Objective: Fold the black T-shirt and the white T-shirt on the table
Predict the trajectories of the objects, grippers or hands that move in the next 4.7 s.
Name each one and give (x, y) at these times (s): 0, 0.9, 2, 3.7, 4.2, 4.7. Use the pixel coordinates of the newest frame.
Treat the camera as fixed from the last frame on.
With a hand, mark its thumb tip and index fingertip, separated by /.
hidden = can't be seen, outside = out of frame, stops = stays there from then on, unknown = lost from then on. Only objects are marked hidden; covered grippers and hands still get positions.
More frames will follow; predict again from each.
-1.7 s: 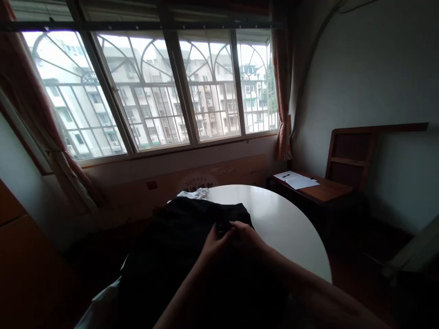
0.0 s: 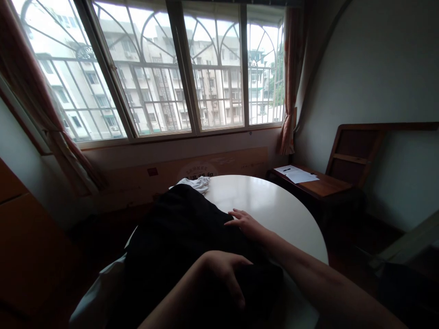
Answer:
black T-shirt with pink lettering: (192, 251) (203, 250) (203, 255) (251, 137) (247, 187) (244, 219)
left hand: (239, 317)/(256, 295) (205, 207)/(201, 202) (226, 218)/(222, 215) unknown
right hand: (238, 229)/(226, 227) (246, 204)/(250, 209) (242, 211)/(242, 211) unknown

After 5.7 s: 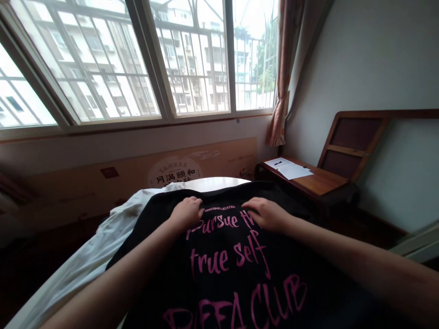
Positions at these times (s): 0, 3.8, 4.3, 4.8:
black T-shirt with pink lettering: (226, 263) outside outside (241, 278)

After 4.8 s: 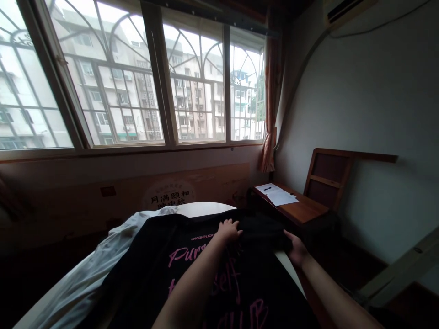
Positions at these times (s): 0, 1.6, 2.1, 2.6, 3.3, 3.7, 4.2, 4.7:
black T-shirt with pink lettering: (214, 297) (205, 292) (203, 289) stops
left hand: (243, 231)/(238, 222) (253, 222)/(246, 216) (250, 219)/(242, 213) (252, 222)/(244, 214) (229, 205)/(235, 202) (241, 213)/(242, 210) (236, 215)/(238, 213) (239, 215)/(240, 216)

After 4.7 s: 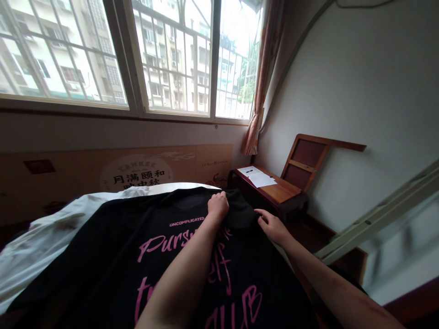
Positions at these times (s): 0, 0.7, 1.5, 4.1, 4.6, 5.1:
black T-shirt with pink lettering: (184, 288) (185, 290) (186, 291) (181, 295) (189, 314) (189, 314)
left hand: (225, 199)/(225, 199) (232, 200)/(232, 201) (217, 195)/(223, 194) (262, 221)/(251, 208) (240, 225)/(235, 216) (67, 233)/(53, 248)
right hand: (258, 219)/(254, 212) (264, 222)/(258, 213) (236, 203)/(234, 193) unknown

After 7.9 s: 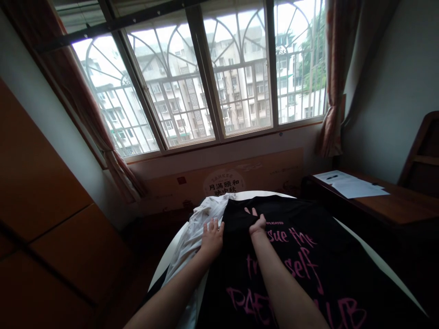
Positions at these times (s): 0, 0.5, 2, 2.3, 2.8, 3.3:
left hand: (220, 237)/(223, 223) (219, 239)/(222, 224) (244, 209)/(243, 205) (250, 206)/(250, 201) (252, 206)/(249, 199) (230, 205)/(228, 200)

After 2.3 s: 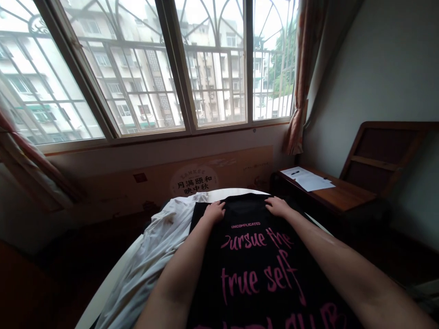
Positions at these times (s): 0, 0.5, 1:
black T-shirt with pink lettering: (261, 288) (260, 289) (266, 308)
left hand: (225, 209)/(225, 203) (227, 209)/(224, 201) (201, 215)/(199, 207)
right hand: (264, 202)/(264, 201) (260, 203)/(263, 199) (269, 214)/(263, 202)

